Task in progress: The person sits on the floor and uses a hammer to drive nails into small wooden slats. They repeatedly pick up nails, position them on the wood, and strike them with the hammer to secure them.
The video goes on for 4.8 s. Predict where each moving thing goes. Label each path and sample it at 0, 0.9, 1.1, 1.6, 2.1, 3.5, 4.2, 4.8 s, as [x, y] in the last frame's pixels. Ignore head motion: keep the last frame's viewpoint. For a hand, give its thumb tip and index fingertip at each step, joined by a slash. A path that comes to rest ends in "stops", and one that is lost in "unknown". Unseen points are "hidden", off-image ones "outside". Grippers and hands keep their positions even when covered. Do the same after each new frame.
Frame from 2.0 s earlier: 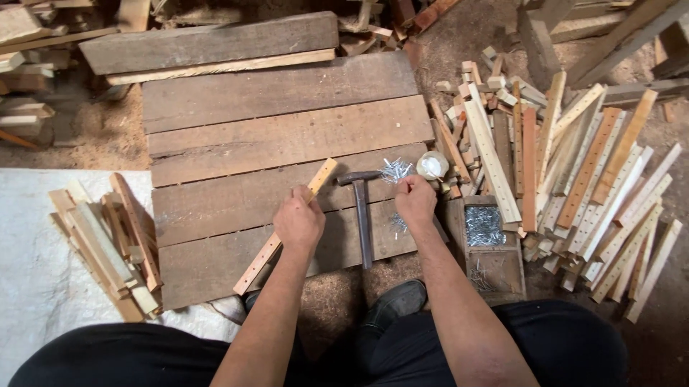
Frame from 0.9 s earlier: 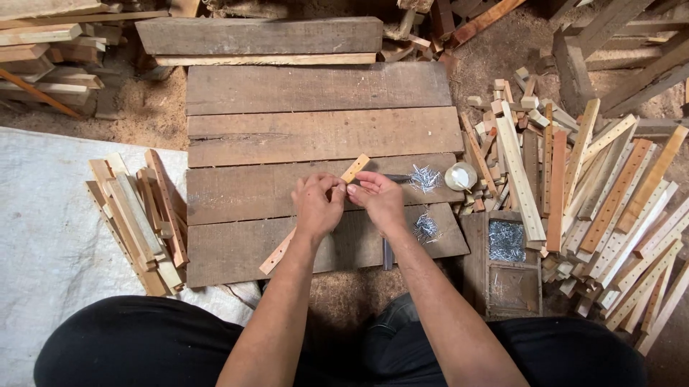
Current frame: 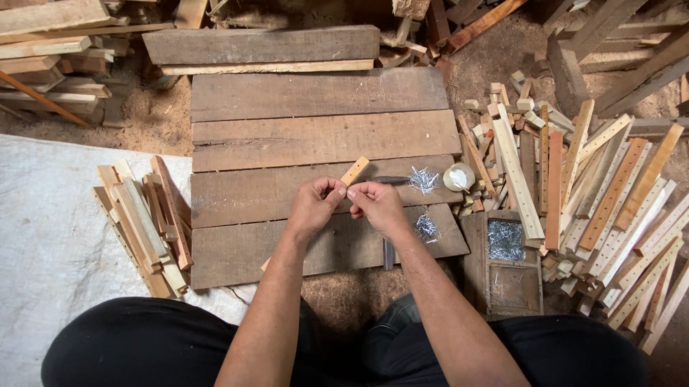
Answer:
hammer with dark handle: [388, 196] [387, 186] [368, 191] [365, 193] [354, 196] [360, 198] [352, 194] [344, 200]
left hand: [349, 189]/[350, 190] [337, 191]/[341, 188] [337, 190]/[339, 185] [339, 193]/[343, 187] [337, 192]/[340, 191] [344, 202]/[340, 193] stops
right hand: [349, 191]/[348, 190] [379, 202]/[379, 195] [370, 210]/[372, 190] [367, 211]/[369, 187] [361, 216]/[362, 191] [367, 215]/[368, 189] [367, 214]/[370, 189] [359, 221]/[356, 197]

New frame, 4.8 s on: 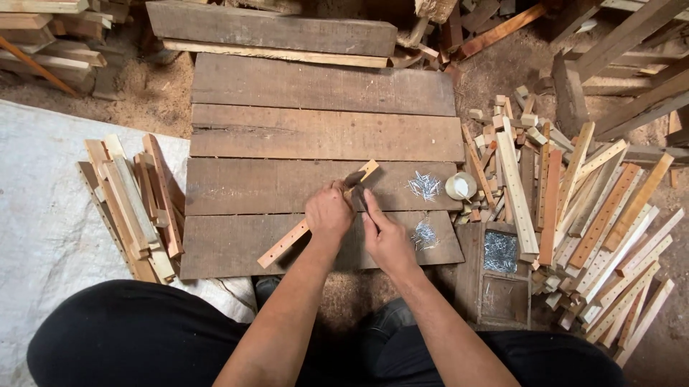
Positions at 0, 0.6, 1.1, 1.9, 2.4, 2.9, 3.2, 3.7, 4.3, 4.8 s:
wooden slat with drilled holes and attached blocks: [319, 214] [317, 212] [318, 211] [332, 205] [340, 207] [333, 215] [333, 215] [333, 215] [337, 211] [334, 208]
hammer with dark handle: [361, 200] [368, 195] [360, 195] [397, 215] [403, 211] stops
small metal nail: hidden hidden hidden hidden hidden [420, 226] [405, 220] [407, 215] hidden hidden
left hand: [346, 196]/[342, 193] [345, 197]/[339, 197] [342, 196]/[342, 191] [346, 194]/[342, 190] [366, 195]/[349, 175] [407, 227]/[404, 222] [404, 225]/[404, 220] [406, 216]/[408, 218] [356, 179]/[358, 178] [355, 179]/[357, 178]
right hand: [364, 220]/[364, 195] [366, 209]/[372, 185] [363, 214]/[365, 186] [374, 215]/[382, 222] [418, 231]/[427, 230] [425, 227]/[427, 227] [432, 224]/[430, 227] [411, 213]/[405, 215] [377, 201]/[379, 202] [376, 221]/[375, 227]

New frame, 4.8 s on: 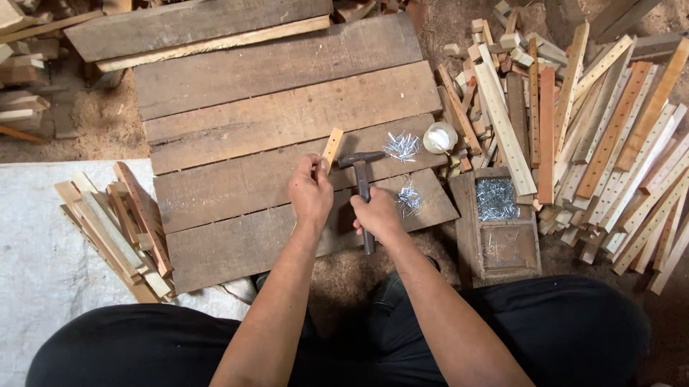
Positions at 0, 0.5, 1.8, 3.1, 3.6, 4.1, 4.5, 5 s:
hammer with dark handle: [363, 189] [352, 174] [341, 175] [336, 175] [337, 174] [342, 176] stops
left hand: [320, 164]/[322, 162] [327, 170]/[330, 166] [333, 169]/[332, 166] [329, 169]/[332, 164] [328, 170]/[330, 165] [326, 177]/[328, 173] stops
right hand: [353, 202]/[355, 208] [358, 187]/[356, 162] [351, 189]/[351, 162] [345, 190]/[346, 161] [352, 191]/[349, 164] [351, 192]/[350, 165] [348, 192]/[344, 161] [348, 186]/[347, 157]

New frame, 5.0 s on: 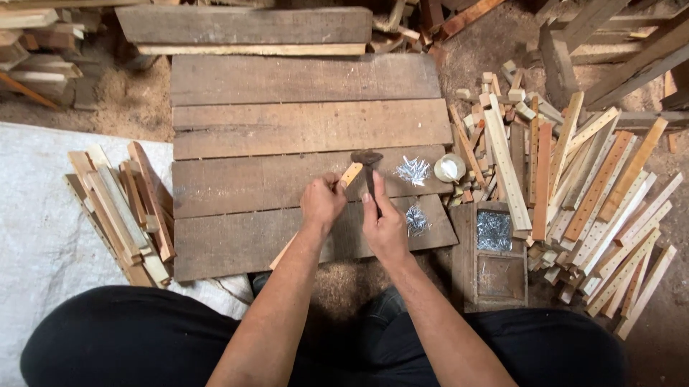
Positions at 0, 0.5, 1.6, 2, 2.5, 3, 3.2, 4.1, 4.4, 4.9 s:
wooden slat with drilled holes and attached blocks: [319, 211] [322, 204] [363, 230] [388, 248] [352, 232] [308, 219] [313, 217] [316, 203] stops
hammer with dark handle: [370, 185] [376, 191] [381, 205] stops
left hand: [340, 184]/[342, 184] [333, 181]/[336, 179] [374, 217]/[360, 212] [386, 224]/[374, 218] [354, 205]/[347, 203] [325, 194]/[321, 191] [332, 194]/[327, 185] [362, 193]/[366, 193] [355, 195]/[357, 195] [326, 180]/[328, 180]
right hand: [370, 195]/[374, 168] [375, 204]/[382, 180] [424, 194]/[420, 202] [415, 223]/[413, 220] [425, 213]/[425, 215] [425, 210]/[426, 210] [418, 219]/[422, 217] [368, 189]/[364, 189] [356, 190]/[353, 192] [349, 198]/[350, 193]

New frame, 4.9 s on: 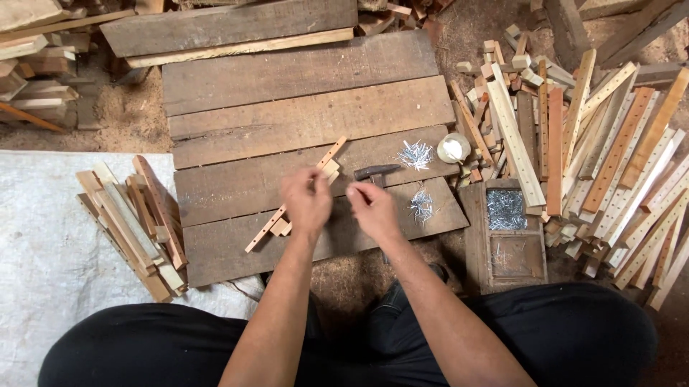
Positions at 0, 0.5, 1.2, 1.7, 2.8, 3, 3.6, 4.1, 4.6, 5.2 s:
wooden slat with drilled holes and attached blocks: [298, 195] [298, 195] [293, 206] [313, 207] [331, 198] [326, 200] [308, 201] [306, 203] [303, 204] [298, 205]
hammer with dark handle: [378, 184] [378, 184] [378, 184] [378, 184] [382, 197] [389, 197] [364, 178] [363, 179] [359, 179] [365, 173]
left hand: [324, 175]/[326, 175] [342, 185]/[349, 177] [324, 192]/[317, 179] [342, 181]/[327, 166] [338, 171]/[338, 169] [338, 177]/[339, 172] [340, 172]/[341, 169] [342, 176]/[340, 169] [338, 175]/[338, 172] [337, 179]/[339, 167]
right hand: [349, 191]/[350, 186] [359, 184]/[356, 186] [362, 185]/[360, 185] [361, 182]/[358, 182] [369, 206]/[374, 217] [381, 199]/[378, 208] [370, 198]/[369, 172] [368, 200]/[367, 171] [363, 199]/[364, 170] [370, 192]/[370, 163]

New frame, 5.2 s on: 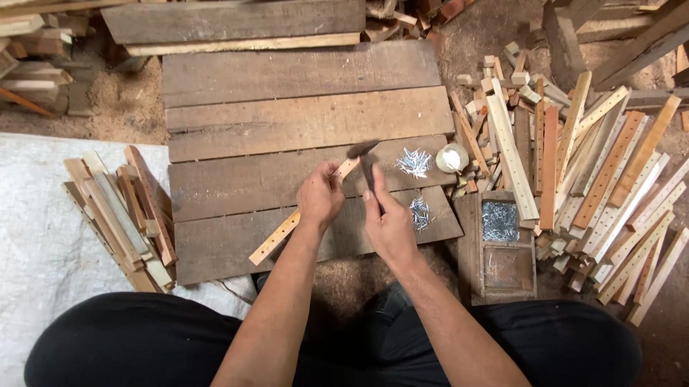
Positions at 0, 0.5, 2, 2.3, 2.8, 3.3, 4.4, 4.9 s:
wooden slat with drilled holes and attached blocks: [308, 205] [307, 207] [330, 208] [330, 210] [333, 193] [240, 177] [38, 257] hidden
hammer with dark handle: [369, 177] [366, 181] [376, 207] stops
left hand: [338, 182]/[340, 170] [336, 180]/[337, 170] [317, 156]/[336, 154] [313, 150]/[319, 157] [333, 155]/[331, 137] [277, 181]/[275, 172] [248, 168]/[251, 162] [443, 137]/[441, 128]
right hand: [372, 197]/[374, 168] [365, 195]/[371, 169] [332, 239]/[331, 235] [343, 238]/[331, 240] [355, 236]/[338, 229] [286, 220]/[284, 213] [261, 197]/[256, 199] [439, 141]/[434, 128]

